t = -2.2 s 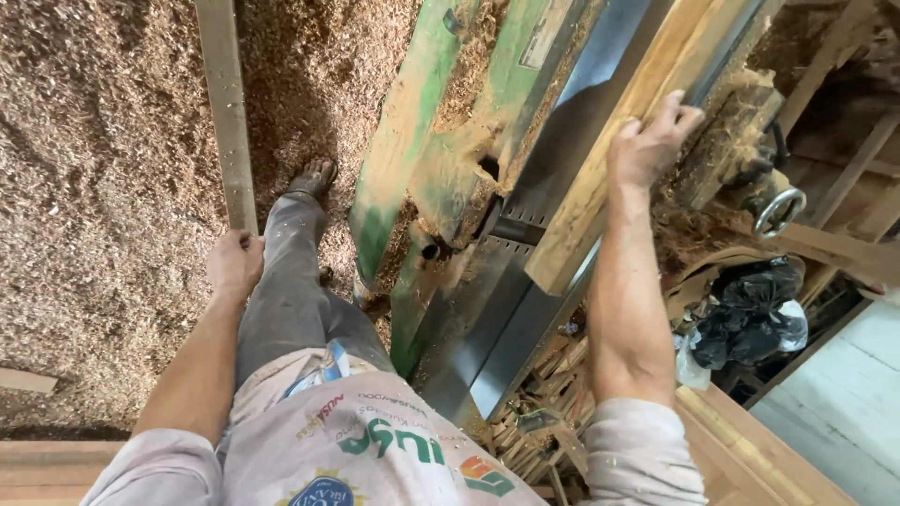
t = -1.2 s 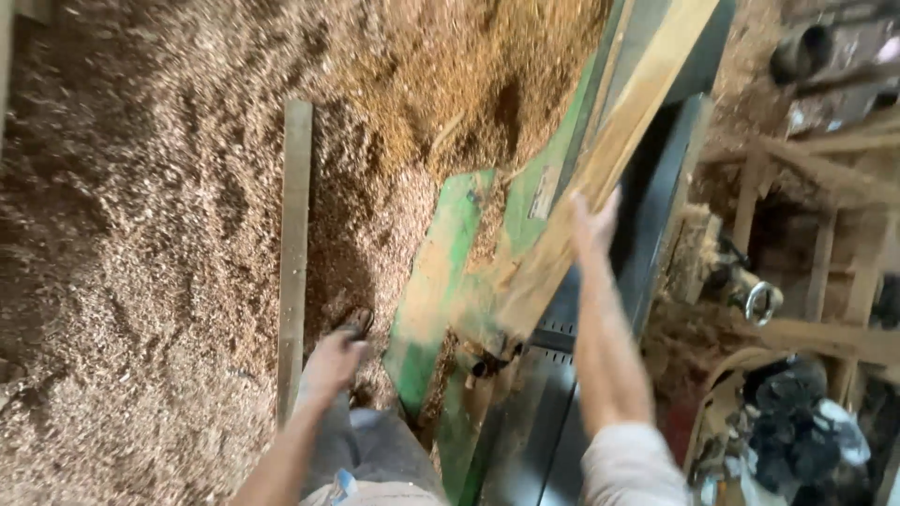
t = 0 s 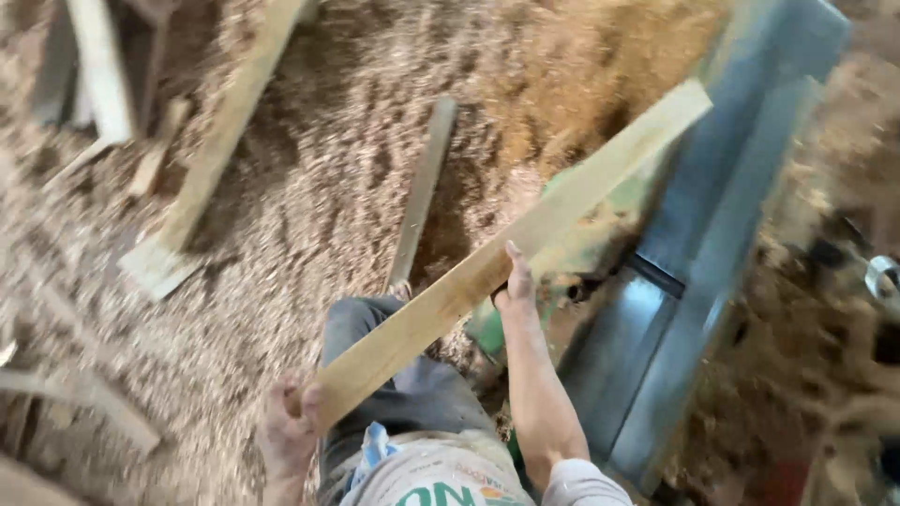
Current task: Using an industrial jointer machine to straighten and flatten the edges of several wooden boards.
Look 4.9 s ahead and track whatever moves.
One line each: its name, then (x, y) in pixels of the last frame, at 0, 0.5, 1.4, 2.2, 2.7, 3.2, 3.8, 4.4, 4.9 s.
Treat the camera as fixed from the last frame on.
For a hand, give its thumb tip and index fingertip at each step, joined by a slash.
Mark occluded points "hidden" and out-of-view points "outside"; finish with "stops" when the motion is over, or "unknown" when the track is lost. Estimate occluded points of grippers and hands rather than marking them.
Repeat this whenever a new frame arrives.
pale planed wooden board: (509, 253) (388, 303) (136, 114) stops
brownish wooden board with pale edge: (233, 119) (233, 119) (233, 119) (233, 119) (223, 143) (275, 141) (326, 160) (328, 189) (315, 244)
left hand: (315, 388)/(291, 376) (178, 474)/(166, 491) (180, 242)/(179, 254) (200, 234)/(180, 234) (195, 210)/(165, 194) (222, 227)/(225, 230) (259, 336)/(237, 323) (261, 329)/(241, 327) (334, 327)/(371, 335)
right hand: (509, 243)/(502, 242) (353, 288)/(353, 292) (269, 232)/(286, 238) unknown

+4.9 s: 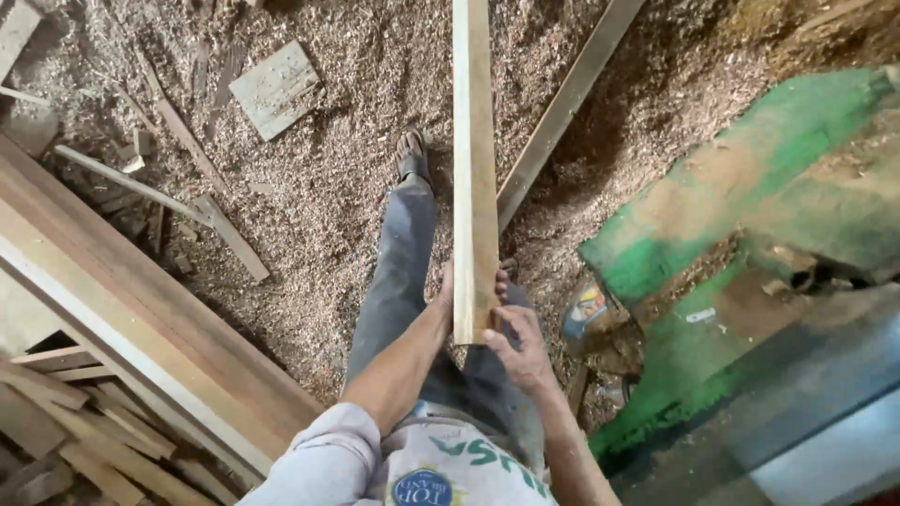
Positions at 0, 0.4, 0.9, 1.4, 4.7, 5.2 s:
brownish wooden board with pale edge: (474, 148) (493, 164) (502, 73) (497, 6) outside outside
left hand: (464, 246)/(504, 265) (488, 245)/(521, 264) (464, 149)/(468, 174) (504, 8)/(487, 46) outside outside
right hand: (484, 334)/(499, 310) (504, 318)/(505, 314) (535, 298)/(552, 293) (505, 300)/(541, 281) outside unknown

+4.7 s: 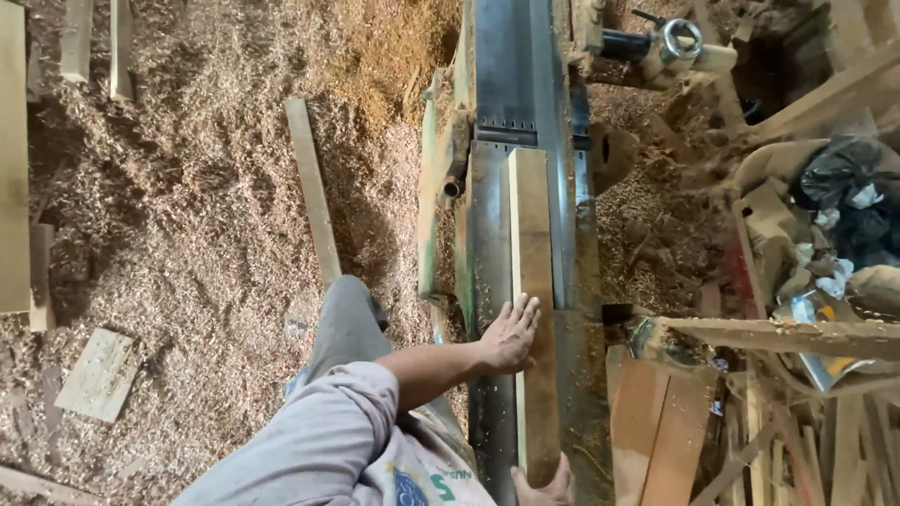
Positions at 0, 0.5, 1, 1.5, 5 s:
brownish wooden board with pale edge: (534, 312) (533, 317) (534, 264) (530, 180) (528, 198)
left hand: (536, 362)/(542, 307) (524, 376)/(533, 322) (517, 270)/(541, 234) (526, 170)/(535, 134) (527, 213)/(528, 164)

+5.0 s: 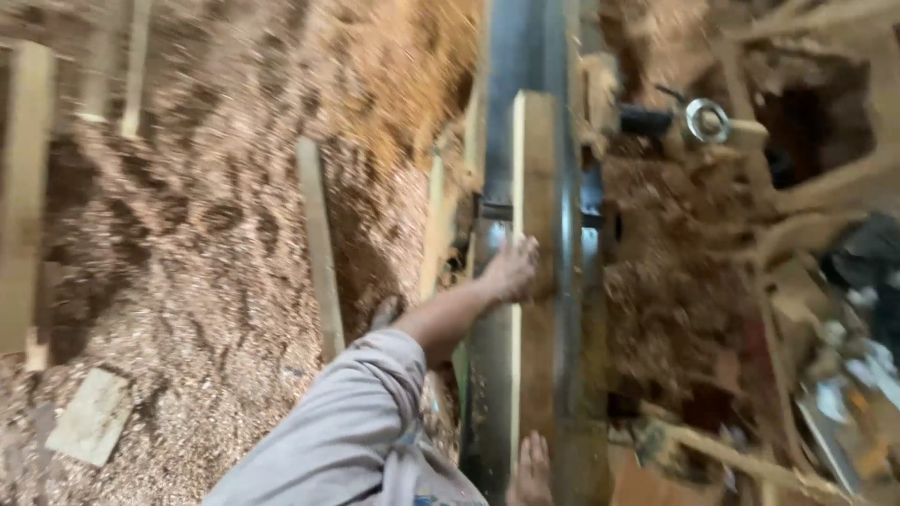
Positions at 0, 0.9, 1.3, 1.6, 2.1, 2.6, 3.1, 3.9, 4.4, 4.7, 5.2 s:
brownish wooden board with pale edge: (534, 288) (529, 227) (520, 182) (520, 139) (528, 77) (517, 27) (484, 34) (464, 198) (502, 261) (517, 281) (520, 265)
left hand: (533, 303)/(536, 251) (353, 250)/(355, 239) (288, 450)/(279, 474) (315, 381)/(313, 397) (311, 305)/(314, 331) (311, 258)/(312, 274) (330, 242)/(330, 255) (431, 366)/(430, 355) (440, 370)/(436, 365) (524, 260)/(492, 246) (551, 269)/(521, 255)
right hand: (520, 462)/(527, 439) (514, 315)/(522, 294) (515, 225)/(523, 203) (517, 156)/(524, 135) (525, 65)/(529, 50) (496, 50)/(524, 33) (459, 68)/(496, 41) (473, 282)/(419, 286) (521, 388)/(466, 397) (518, 460)/(515, 446) outside/(534, 478)

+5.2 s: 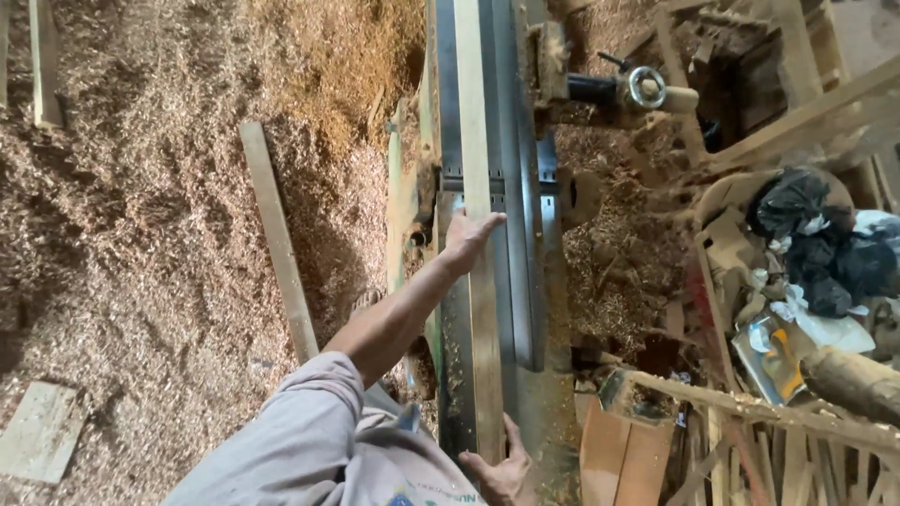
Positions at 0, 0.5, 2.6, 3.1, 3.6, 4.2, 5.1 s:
brownish wooden board with pale edge: (478, 218) (527, 278) (510, 405) (502, 378) (500, 328) (503, 280) (489, 206)
left hand: (507, 217)/(478, 209) (566, 312)/(539, 259) (503, 420)/(507, 368) (494, 401)/(498, 347) (491, 334)/(501, 292) (489, 272)/(504, 234) (487, 135)/(476, 116)
right hand: (462, 451)/(505, 412) (485, 496)/(533, 450) unknown

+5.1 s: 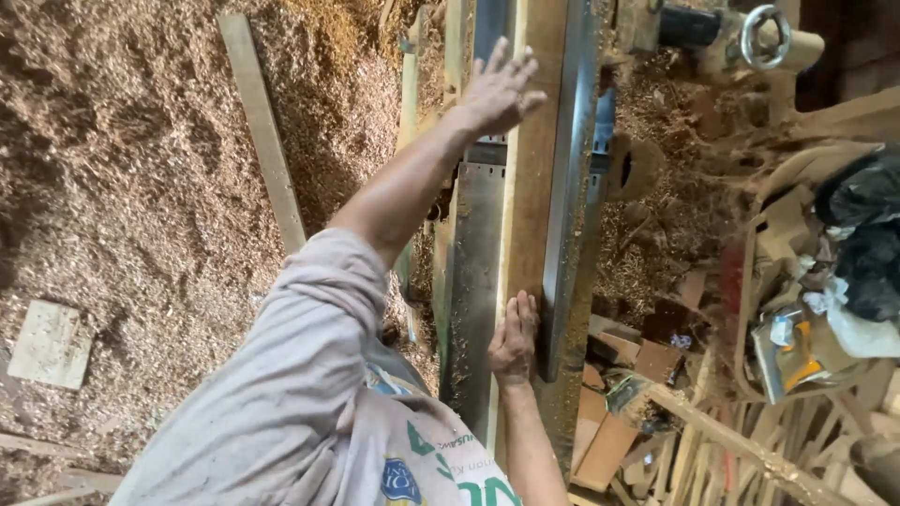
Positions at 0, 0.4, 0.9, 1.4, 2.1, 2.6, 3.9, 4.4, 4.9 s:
brownish wooden board with pale edge: (532, 190) (529, 178) (527, 140) (529, 62) outside outside (516, 230) (515, 312) (538, 352)
left hand: (546, 99)/(533, 65) (322, 248)/(316, 246) (291, 327)/(292, 342) (300, 212)/(303, 238) (279, 168)/(286, 191) (297, 125)/(303, 147) (496, 225)/(516, 260) (535, 356)/(501, 345) (522, 367)/(520, 360)
right hand: (502, 319)/(513, 298) (507, 261)/(515, 240) (510, 163)/(517, 140) (520, 50)/(528, 19) outside outside (536, 382)/(484, 389) outside/(523, 492) outside

